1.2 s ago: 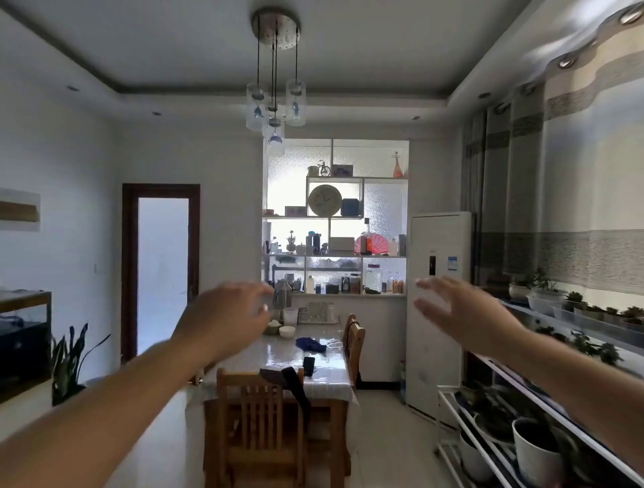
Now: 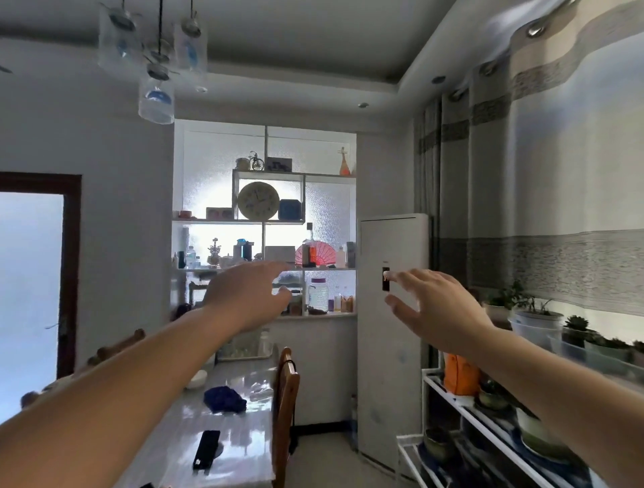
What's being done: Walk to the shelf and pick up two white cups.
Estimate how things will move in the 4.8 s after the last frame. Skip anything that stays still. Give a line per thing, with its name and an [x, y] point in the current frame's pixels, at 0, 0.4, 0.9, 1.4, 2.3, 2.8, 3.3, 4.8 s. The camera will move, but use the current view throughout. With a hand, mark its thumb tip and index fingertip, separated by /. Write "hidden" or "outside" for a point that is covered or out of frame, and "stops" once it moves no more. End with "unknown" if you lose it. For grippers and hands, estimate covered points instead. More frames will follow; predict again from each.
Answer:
left hand: [288, 283]/[294, 259] [291, 278]/[294, 265] [321, 274]/[320, 266] [327, 269]/[325, 262] [296, 264]/[293, 260] [286, 262]/[283, 260] [268, 262]/[262, 260] [239, 260]/[235, 260]
right hand: [383, 295]/[385, 270] [354, 277]/[358, 262] [367, 274]/[367, 264] [362, 273]/[363, 263] [321, 265]/[320, 259] [308, 261]/[305, 256] [285, 264]/[282, 259] [248, 260]/[248, 260]

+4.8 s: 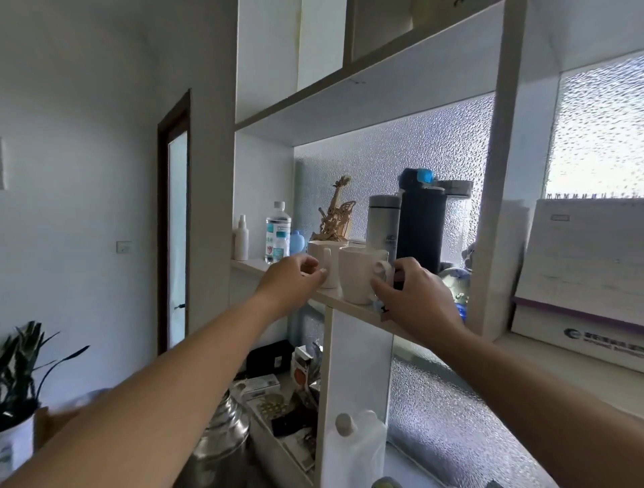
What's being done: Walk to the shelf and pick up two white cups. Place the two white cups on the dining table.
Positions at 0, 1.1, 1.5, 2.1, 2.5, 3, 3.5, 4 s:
white cup with handle: [325, 262] [325, 261] [325, 263] [274, 263] [122, 296] outside outside outside
white cup with handle: [362, 275] [362, 274] [362, 274] [334, 247] [202, 279] [21, 404] outside outside
left hand: [327, 268]/[319, 262] [335, 257]/[338, 263] [329, 255]/[334, 263] [259, 260]/[266, 265] [85, 300]/[102, 309] outside outside outside
right hand: [372, 272]/[386, 272] [378, 259]/[381, 279] [381, 265]/[382, 282] [349, 233]/[347, 254] [207, 285]/[206, 294] [16, 436]/[7, 438] outside outside

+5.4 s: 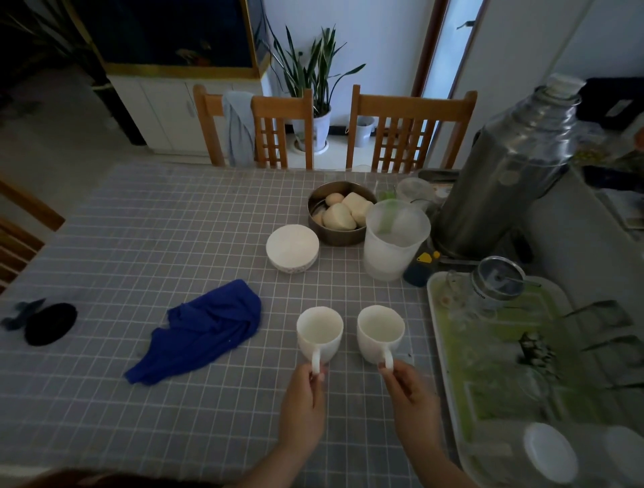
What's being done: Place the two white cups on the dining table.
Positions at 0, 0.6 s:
left hand: [324, 374]/[329, 372] [323, 383]/[328, 389]
right hand: [383, 370]/[379, 367] [374, 399]/[374, 387]

